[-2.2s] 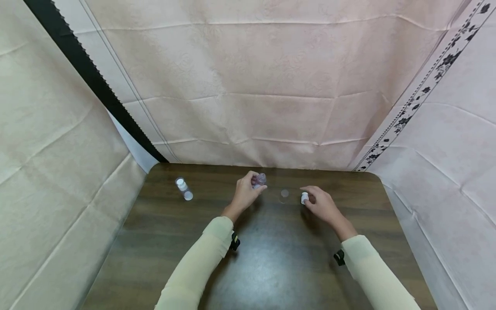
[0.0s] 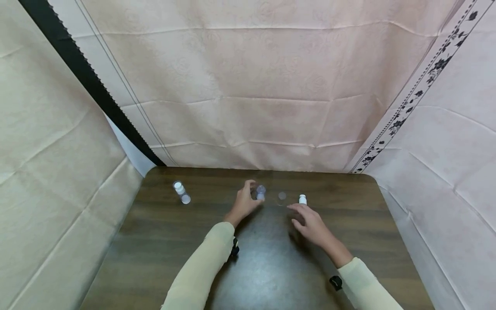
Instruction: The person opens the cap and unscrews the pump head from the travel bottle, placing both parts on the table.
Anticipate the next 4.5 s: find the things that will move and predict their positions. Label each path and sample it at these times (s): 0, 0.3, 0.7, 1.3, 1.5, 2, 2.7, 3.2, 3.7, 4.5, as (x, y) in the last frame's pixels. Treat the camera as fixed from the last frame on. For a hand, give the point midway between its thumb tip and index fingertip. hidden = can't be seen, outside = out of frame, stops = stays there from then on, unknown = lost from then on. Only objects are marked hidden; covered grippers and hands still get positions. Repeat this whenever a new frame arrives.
white pump head: (179, 189) (179, 189) (179, 189) (179, 189) (179, 189) (179, 189) (180, 189) (179, 188) (179, 188) (190, 186)
clear plastic cap: (177, 185) (177, 185) (177, 185) (177, 185) (177, 185) (177, 185) (177, 185) (177, 185) (177, 185) (190, 182)
left hand: (258, 190) (252, 189) (239, 191) (215, 196) (207, 199) (187, 203) (180, 194) (182, 192) (183, 194) (192, 192)
right hand: (288, 214) (287, 208) (281, 201) (265, 202) (261, 205) (251, 207) (237, 211) (230, 214) (228, 214) (241, 211)

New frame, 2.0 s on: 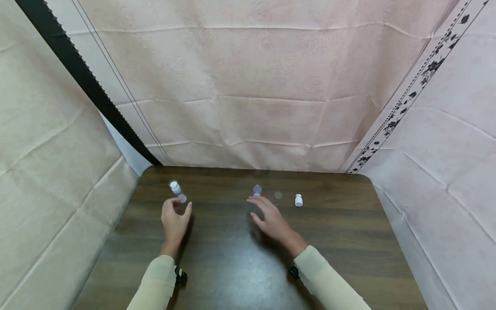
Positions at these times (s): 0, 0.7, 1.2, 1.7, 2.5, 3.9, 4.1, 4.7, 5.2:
clear travel bottle: (181, 196) (180, 197) (179, 196) (179, 196) (185, 195) (228, 195) (235, 197) (252, 202) (257, 203)
white pump head: (175, 188) (176, 188) (175, 187) (175, 188) (186, 185) (240, 190) (247, 194) (264, 200) (269, 202)
clear plastic cap: (173, 184) (173, 184) (173, 184) (173, 184) (186, 181) (244, 188) (252, 193) (268, 200) (274, 202)
left hand: (183, 202) (176, 193) (178, 191) (179, 193) (188, 192) (231, 195) (237, 197) (249, 201) (254, 203)
right hand: (247, 207) (233, 210) (226, 213) (224, 214) (237, 210) (263, 196) (262, 196) (258, 199) (262, 202)

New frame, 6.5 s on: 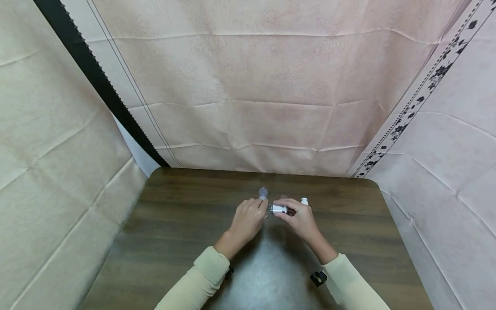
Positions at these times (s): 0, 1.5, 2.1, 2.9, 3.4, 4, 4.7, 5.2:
clear travel bottle: (268, 209) (270, 216) (264, 216) (260, 212) (257, 210) (254, 209) (251, 210) (250, 210)
white pump head: (279, 209) (283, 216) (277, 213) (274, 208) (272, 207) (269, 204) stops
clear plastic cap: (284, 210) (289, 216) (291, 213) (294, 208) (292, 209) hidden hidden hidden
left hand: (265, 207) (271, 216) (268, 216) (264, 212) (262, 210) (259, 208) stops
right hand: (273, 208) (277, 215) (283, 213) (288, 209) (284, 210) (280, 214) (278, 219) (278, 219)

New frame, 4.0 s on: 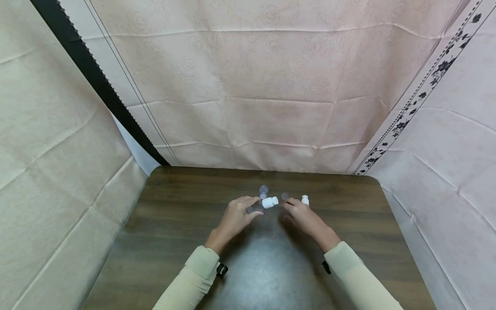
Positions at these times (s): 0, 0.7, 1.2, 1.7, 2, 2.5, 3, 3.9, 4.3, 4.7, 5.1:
clear travel bottle: (255, 207) (252, 208) (251, 208) (251, 208) (251, 208) (253, 207) (258, 207) (273, 206) (278, 207) (281, 207) (284, 205)
white pump head: (270, 202) (268, 203) (266, 203) (266, 203) (266, 202) (268, 202) (273, 203) (286, 205) (290, 206) (293, 206) (295, 205)
left hand: (260, 206) (258, 207) (257, 207) (257, 207) (256, 207) (258, 207) (262, 207) (273, 206) (276, 205) (278, 200) (280, 199)
right hand: (281, 212) (278, 217) (279, 216) (278, 217) (278, 218) (285, 212) (293, 205) (289, 203) stops

